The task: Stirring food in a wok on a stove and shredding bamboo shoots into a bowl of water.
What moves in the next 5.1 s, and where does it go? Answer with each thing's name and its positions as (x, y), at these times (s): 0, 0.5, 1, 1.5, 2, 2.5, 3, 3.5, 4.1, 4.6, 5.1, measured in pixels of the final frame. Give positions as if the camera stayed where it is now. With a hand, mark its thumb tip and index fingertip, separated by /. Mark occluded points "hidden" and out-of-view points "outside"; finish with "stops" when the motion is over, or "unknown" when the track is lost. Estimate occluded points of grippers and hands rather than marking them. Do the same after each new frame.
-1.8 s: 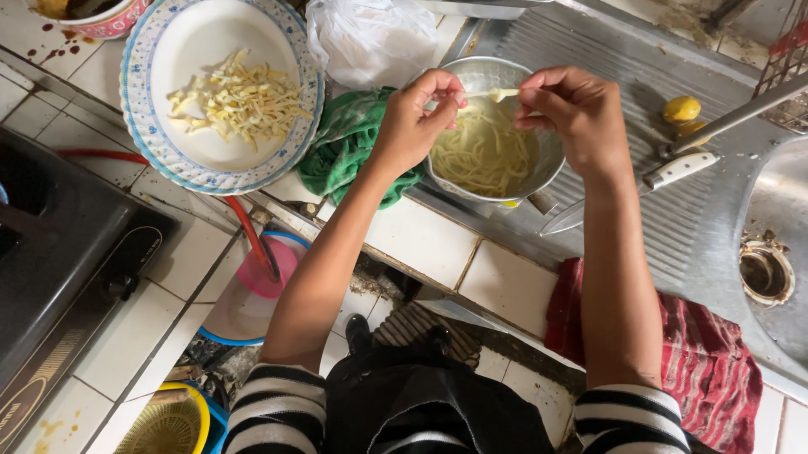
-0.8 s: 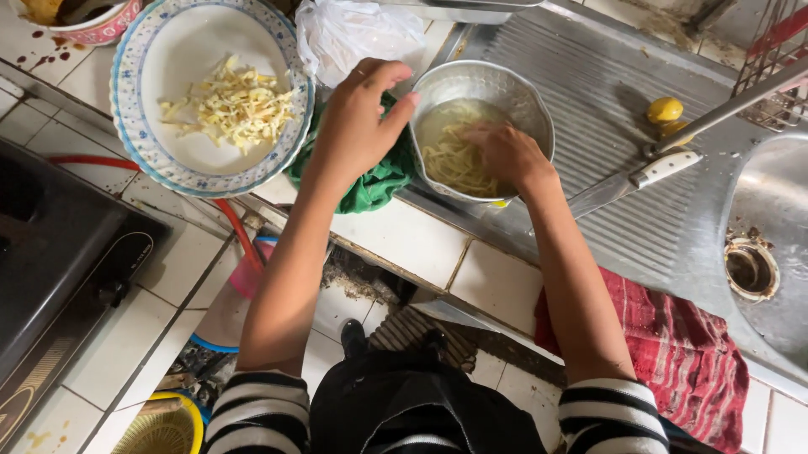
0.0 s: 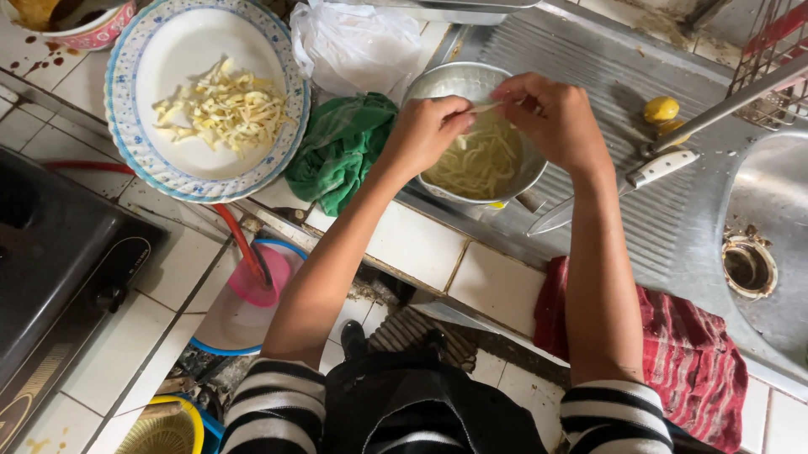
pale bamboo shoot strip: (485, 107) (468, 90) (478, 107) (483, 100) (479, 92) (443, 98) hidden hidden hidden hidden hidden
pale bamboo shoot strip: hidden hidden hidden hidden hidden hidden hidden (480, 113) (465, 103) (472, 99) (472, 103)
left hand: (472, 121)/(472, 113) (465, 97)/(468, 101) (476, 115)/(483, 119) (479, 99)/(481, 75) (467, 96)/(474, 98) (434, 98)/(437, 91) (298, 79)/(274, 55) (482, 118)/(477, 100) (465, 104)/(463, 114) (464, 111)/(473, 107) (461, 106)/(469, 102)
right hand: (501, 109)/(499, 95) (499, 108)/(495, 102) (487, 102)/(482, 93) (497, 85)/(492, 91) (486, 101)/(497, 76) (493, 87)/(489, 82) (482, 143)/(474, 140) (489, 112)/(495, 103) (502, 92)/(507, 86) (482, 100)/(480, 94) (483, 99)/(480, 97)

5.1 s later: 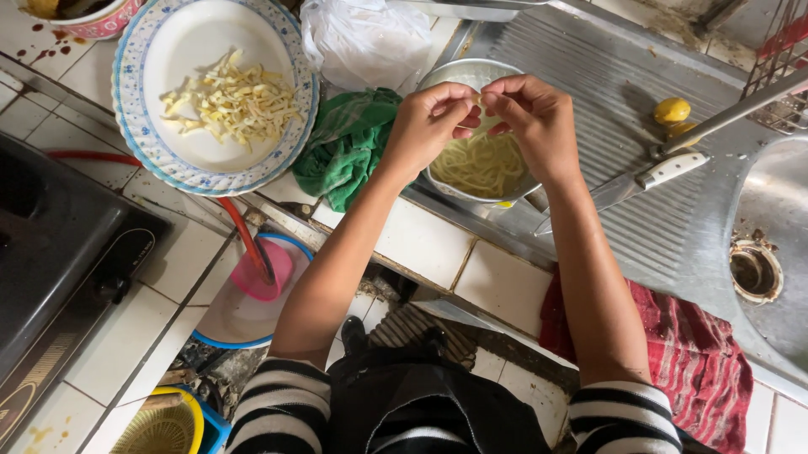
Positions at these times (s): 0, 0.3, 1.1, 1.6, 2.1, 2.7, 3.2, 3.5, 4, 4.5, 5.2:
pale bamboo shoot strip: (480, 100) (484, 104) (480, 108) (477, 93) (475, 95) (477, 97) (471, 96) (469, 100) (468, 98) (454, 108) (451, 114)
left hand: (468, 103)/(476, 99) (482, 107)/(485, 101) (477, 107)/(482, 86) (468, 95)/(473, 83) (474, 95)/(472, 89) (471, 99)/(470, 83) (469, 102)/(467, 93) (466, 101)/(464, 92) (459, 96)/(453, 62) (451, 102)/(447, 78) (444, 115)/(450, 99)
right hand: (492, 96)/(488, 94) (492, 96)/(487, 96) (495, 97)/(483, 101) (480, 98)/(476, 94) (479, 97)/(479, 97) (478, 98)/(480, 98) (473, 98)/(477, 97) (473, 102)/(474, 102) (475, 100)/(481, 95) (460, 116)/(464, 103) (463, 118)/(458, 107)

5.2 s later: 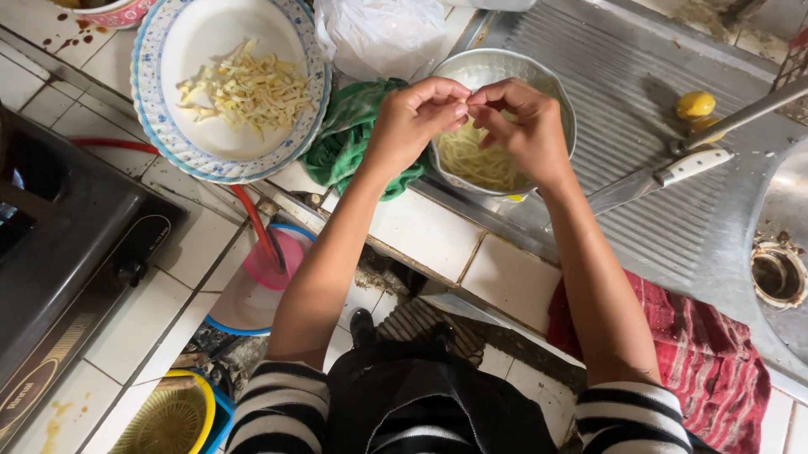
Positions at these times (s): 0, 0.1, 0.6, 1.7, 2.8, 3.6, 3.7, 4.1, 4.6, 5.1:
left hand: (459, 108)/(465, 92) (425, 94)/(431, 82) (396, 87)/(383, 56) (482, 94)/(489, 91) (478, 96)/(494, 89) (491, 110)/(502, 99) (486, 107)/(495, 95) (495, 100)/(506, 75) (489, 94)/(487, 81) (473, 96)/(482, 94)
right hand: (478, 111)/(473, 101) (487, 107)/(482, 96) (491, 143)/(489, 136) (503, 100)/(505, 71) (499, 111)/(496, 96) (505, 92)/(509, 88) (505, 91)/(503, 88) (518, 83)/(507, 88) (505, 97)/(524, 79) (494, 98)/(488, 85)

